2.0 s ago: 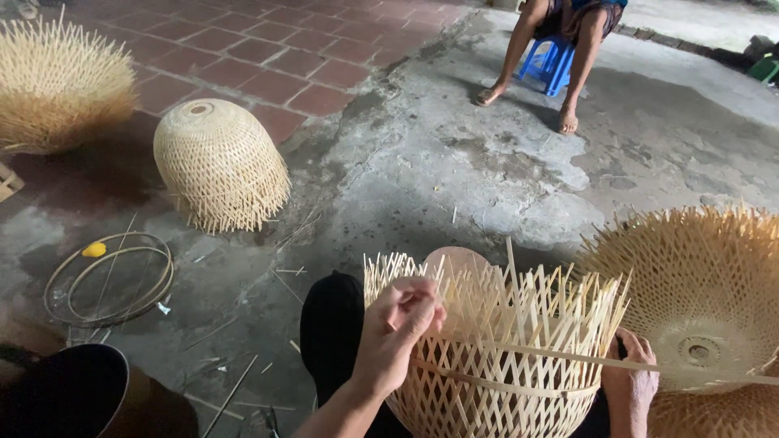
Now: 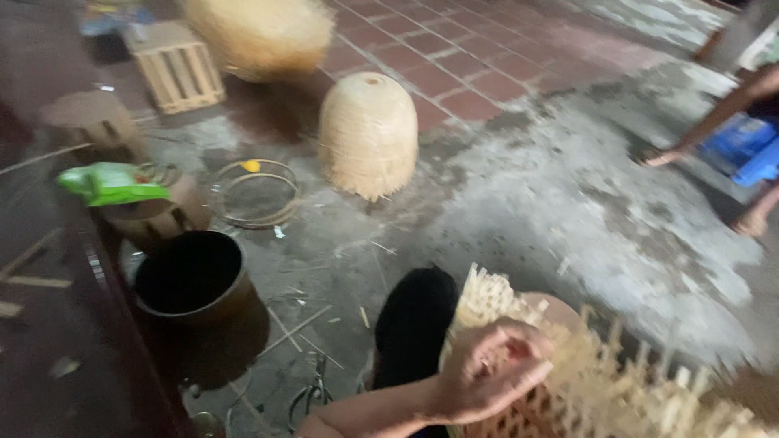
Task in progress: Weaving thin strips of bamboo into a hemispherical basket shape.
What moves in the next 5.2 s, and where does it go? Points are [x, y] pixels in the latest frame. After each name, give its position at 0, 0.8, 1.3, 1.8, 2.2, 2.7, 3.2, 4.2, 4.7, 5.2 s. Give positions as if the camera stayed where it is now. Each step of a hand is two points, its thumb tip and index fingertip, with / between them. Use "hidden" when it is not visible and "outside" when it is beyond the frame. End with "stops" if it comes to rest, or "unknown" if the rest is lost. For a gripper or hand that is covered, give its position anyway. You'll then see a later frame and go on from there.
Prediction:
partly woven open-lattice bamboo basket: hidden [568, 387] [580, 397] [572, 395] [582, 395] [575, 397] [579, 395] [567, 397] [575, 399] [575, 402]
long thin bamboo weaving strip: hidden outside outside outside outside outside outside [666, 427] outside outside
left hand: [536, 361]/[539, 345] [547, 424]/[539, 364] [559, 432]/[562, 375] [587, 426]/[599, 401] [594, 427]/[606, 408] [595, 429]/[601, 411] [600, 431]/[601, 410] [583, 417]/[579, 399] [593, 419]/[591, 396] [602, 408]/[587, 390]

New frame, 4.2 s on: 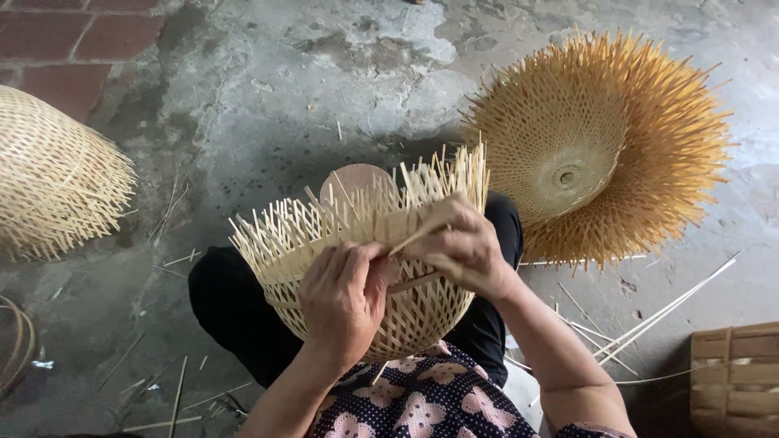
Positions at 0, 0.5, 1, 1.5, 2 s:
long thin bamboo weaving strip: [436, 223] [520, 205] [475, 224] [465, 231] [441, 241]
left hand: [391, 262]/[377, 254] [391, 262]/[377, 248] [393, 247]/[373, 245] [367, 243]/[354, 231] [394, 319]/[359, 272]
right hand: [409, 263]/[411, 253] [432, 237]/[443, 229] [429, 242]/[432, 237] stops

